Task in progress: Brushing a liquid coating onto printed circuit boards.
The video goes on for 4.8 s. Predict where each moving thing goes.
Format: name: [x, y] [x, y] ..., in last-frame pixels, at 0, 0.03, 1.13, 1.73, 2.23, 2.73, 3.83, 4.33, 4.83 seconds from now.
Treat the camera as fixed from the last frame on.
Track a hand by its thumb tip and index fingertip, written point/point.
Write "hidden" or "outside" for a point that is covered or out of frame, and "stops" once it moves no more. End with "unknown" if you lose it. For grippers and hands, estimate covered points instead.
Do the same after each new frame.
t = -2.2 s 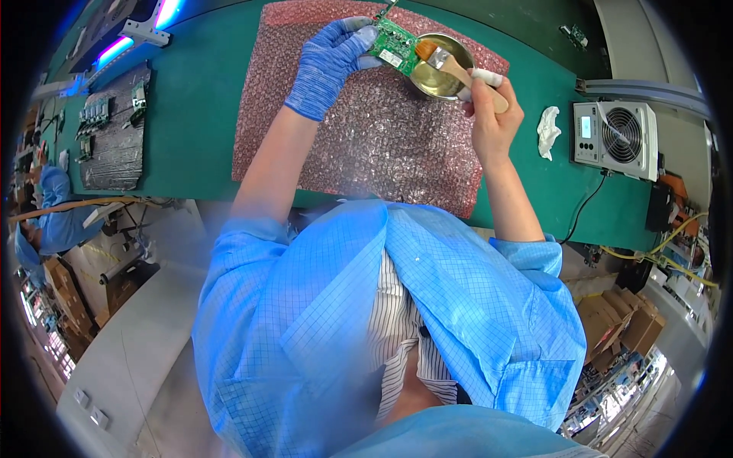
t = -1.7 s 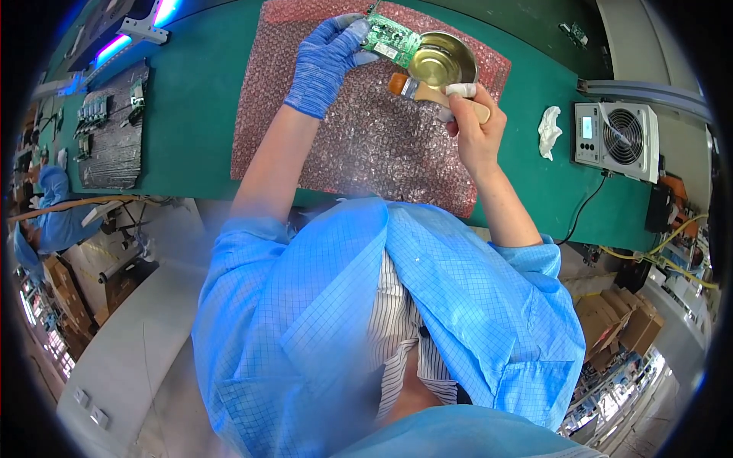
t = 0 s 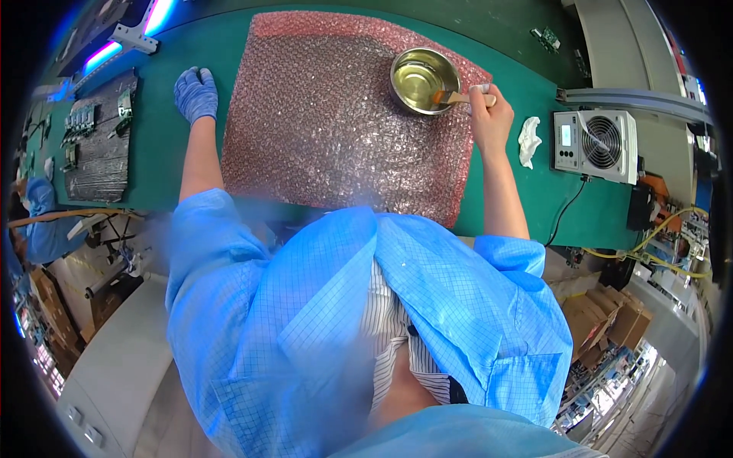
right hand: [477, 88]/[474, 94] [475, 86]/[474, 93] [513, 101]/[525, 103] stops

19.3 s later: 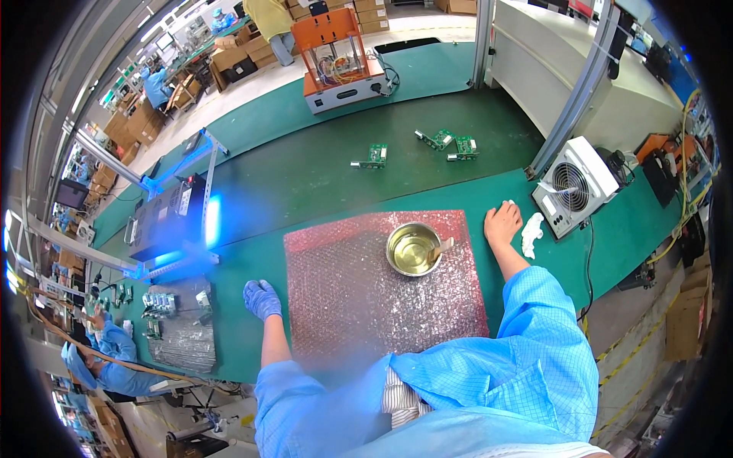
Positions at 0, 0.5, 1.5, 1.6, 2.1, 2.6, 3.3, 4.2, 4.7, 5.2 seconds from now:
wooden-handled brush with orange bristles: [440, 250] [440, 250] [440, 250] [440, 250] [440, 250] [440, 250] [440, 250] [456, 237] [439, 238] [460, 240]
green printed circuit board: [439, 140] [439, 140] [439, 140] [439, 140] [439, 140] [424, 135] [333, 207] [347, 291] [355, 284] [360, 282]
left hand: [263, 282]/[254, 284] [263, 282]/[255, 285] [263, 284]/[254, 285] [260, 277]/[253, 280] [344, 176]/[335, 180] [423, 142]/[416, 138] [322, 215]/[320, 214] [336, 288]/[342, 290] [340, 274]/[348, 276] [347, 275]/[349, 271]
right hand: [495, 209]/[505, 205] [495, 209]/[506, 203] [495, 211]/[505, 204] [496, 209]/[507, 202] [498, 211]/[508, 204] [497, 211]/[508, 203] [489, 212]/[495, 206] [470, 214]/[467, 220] [457, 227]/[456, 226] [475, 230]/[473, 229]

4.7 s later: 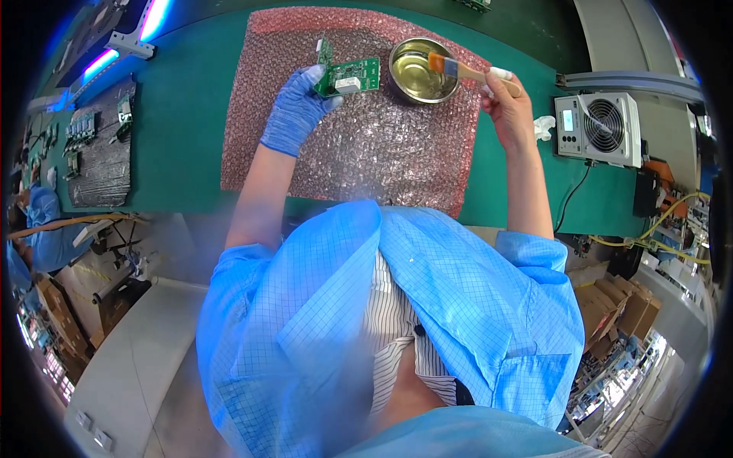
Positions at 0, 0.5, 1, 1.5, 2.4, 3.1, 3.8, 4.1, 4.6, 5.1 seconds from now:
wooden-handled brush with orange bristles: [467, 72] [484, 89] [480, 72] [434, 71] [435, 84] [436, 71] [435, 74] [426, 89] [413, 92] [463, 94]
green printed circuit board: [348, 76] [356, 75] [370, 76] [382, 88] [378, 74] [383, 80] [372, 59] [369, 54] [347, 24] outside
left hand: [313, 68]/[321, 74] [322, 71]/[325, 68] [339, 46]/[351, 46] [371, 47]/[374, 48] [363, 45]/[362, 43] [367, 49]/[364, 42] [348, 49]/[342, 41] [343, 47]/[336, 42] [319, 18]/[312, 17] outside
right hand: [491, 74]/[487, 73] [503, 89]/[499, 87] [509, 82]/[500, 74] [459, 78]/[447, 68] [452, 91]/[447, 81] [460, 76]/[452, 67] [450, 80]/[445, 75] [440, 86]/[438, 83] [427, 95]/[426, 91] [481, 104]/[479, 100]

